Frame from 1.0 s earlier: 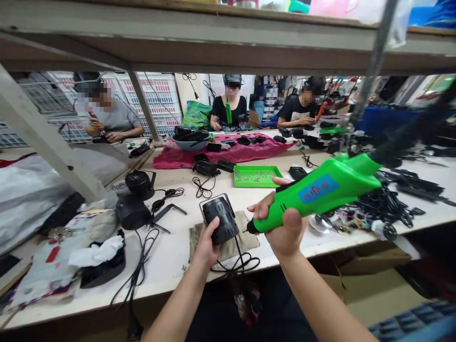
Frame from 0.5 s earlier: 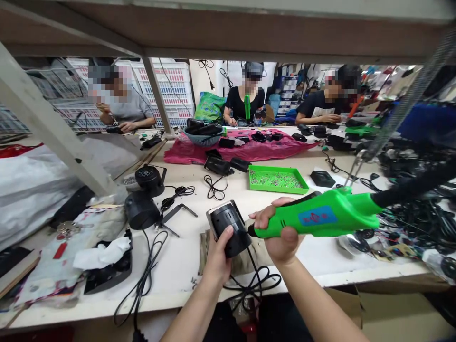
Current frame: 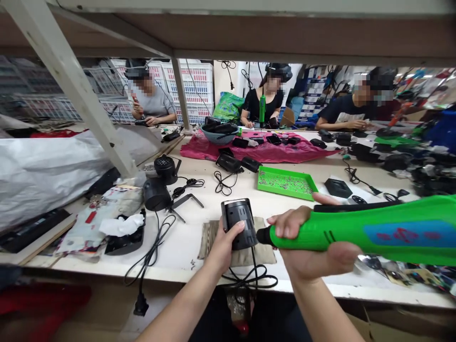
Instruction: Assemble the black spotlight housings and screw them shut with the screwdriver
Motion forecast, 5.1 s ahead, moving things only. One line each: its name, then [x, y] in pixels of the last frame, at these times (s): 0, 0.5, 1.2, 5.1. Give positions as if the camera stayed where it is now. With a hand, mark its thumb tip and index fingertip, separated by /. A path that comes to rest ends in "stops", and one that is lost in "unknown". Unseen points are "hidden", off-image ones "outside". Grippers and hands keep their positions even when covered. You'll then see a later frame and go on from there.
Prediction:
black spotlight housing with cord: [239, 223] [230, 222] [223, 224] hidden
green electric screwdriver: [378, 233] [292, 228] [286, 223] hidden
left hand: [242, 221]/[235, 212] [243, 222]/[236, 213] [243, 221]/[235, 213] [86, 205]/[83, 204]
right hand: [348, 246]/[315, 200] [274, 245]/[265, 208] [285, 234]/[269, 209] unknown

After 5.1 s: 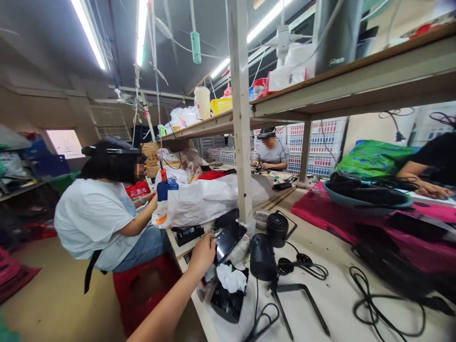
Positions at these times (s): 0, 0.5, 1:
black smartphone: [229, 240] [236, 253] [257, 294]
left hand: [215, 233]/[214, 230] [240, 239]/[246, 231] unknown

